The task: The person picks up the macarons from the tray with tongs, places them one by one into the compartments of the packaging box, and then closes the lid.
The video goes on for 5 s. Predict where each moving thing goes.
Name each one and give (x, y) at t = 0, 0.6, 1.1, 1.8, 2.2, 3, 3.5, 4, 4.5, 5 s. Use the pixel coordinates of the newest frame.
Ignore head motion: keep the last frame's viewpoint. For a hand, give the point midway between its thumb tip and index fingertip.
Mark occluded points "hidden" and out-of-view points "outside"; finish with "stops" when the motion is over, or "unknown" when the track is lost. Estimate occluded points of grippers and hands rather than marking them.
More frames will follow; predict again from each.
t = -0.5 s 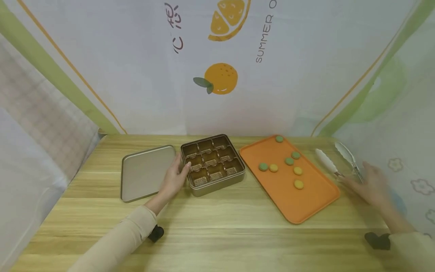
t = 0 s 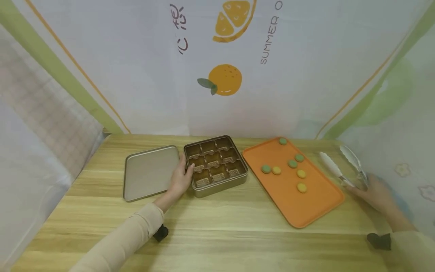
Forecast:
white-tipped metal tongs: (352, 174) (354, 172) (337, 182) (337, 199) (338, 200) (296, 178) (265, 169) (264, 170) (271, 169) (329, 182)
yellow macaron: (302, 187) (302, 187) (302, 187) (302, 187) (301, 187) (264, 169) (236, 167) (235, 168) (235, 174) (235, 174)
right hand: (353, 185) (356, 183) (344, 192) (345, 206) (345, 207) (304, 185) (271, 172) (270, 172) (277, 172) (333, 188)

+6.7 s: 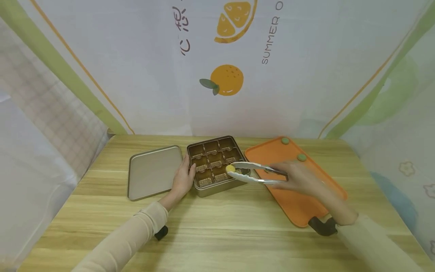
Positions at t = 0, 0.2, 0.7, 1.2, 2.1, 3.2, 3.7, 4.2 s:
white-tipped metal tongs: (259, 174) (253, 173) (251, 173) (251, 174) (291, 176) (308, 182) stops
yellow macaron: (230, 169) (225, 170) (223, 172) (219, 177) stops
right hand: (267, 178) (261, 177) (258, 177) (258, 178) (295, 183) (311, 188) stops

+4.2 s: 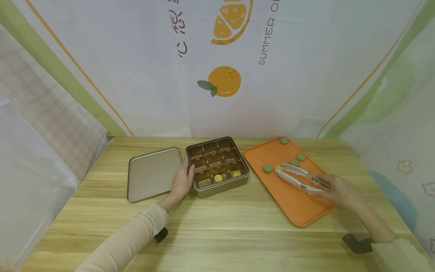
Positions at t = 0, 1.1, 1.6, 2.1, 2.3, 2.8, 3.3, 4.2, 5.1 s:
white-tipped metal tongs: (307, 181) (288, 173) (254, 176) (234, 178) (232, 179) (234, 181) (240, 181) (301, 177) (326, 174)
yellow macaron: (279, 168) (258, 162) (225, 169) (206, 175) (204, 176) (203, 185) stops
right hand: (309, 187) (293, 180) (262, 181) (242, 182) (240, 183) (240, 185) (247, 185) (304, 185) (332, 181)

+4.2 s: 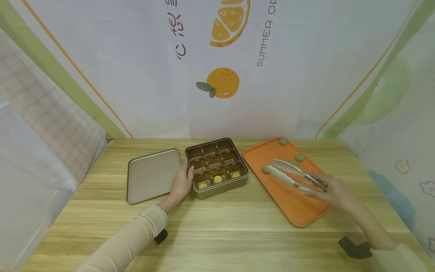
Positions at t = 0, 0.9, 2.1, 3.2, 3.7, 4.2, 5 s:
white-tipped metal tongs: (300, 177) (325, 174) (324, 172) (322, 172) (322, 172) (318, 167) (265, 166)
green macaron: (299, 157) (299, 157) (299, 157) (299, 158) (299, 158) (293, 153) (240, 154)
right hand: (303, 185) (330, 181) (326, 181) (324, 180) (324, 180) (318, 174) (272, 176)

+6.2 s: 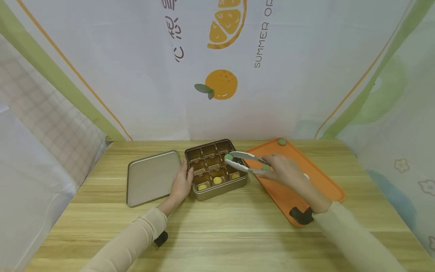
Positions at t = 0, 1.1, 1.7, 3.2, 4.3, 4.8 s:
white-tipped metal tongs: (253, 164) (256, 164) (295, 167) (314, 178) (262, 166) (247, 167)
green macaron: (290, 164) (290, 164) (290, 164) (290, 164) (236, 157) (222, 160)
right hand: (257, 172) (261, 171) (297, 173) (317, 184) (267, 177) (253, 175)

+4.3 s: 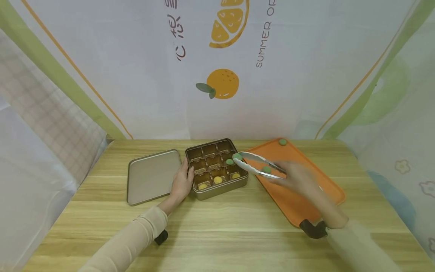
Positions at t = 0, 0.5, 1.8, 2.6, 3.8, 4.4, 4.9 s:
white-tipped metal tongs: (262, 166) (248, 167) (252, 168) (288, 168) (293, 182) (292, 182) (291, 177)
green macaron: (237, 157) (223, 159) (216, 166) stops
right hand: (268, 177) (254, 175) (256, 176) (291, 175) (297, 187) (296, 188) (294, 184)

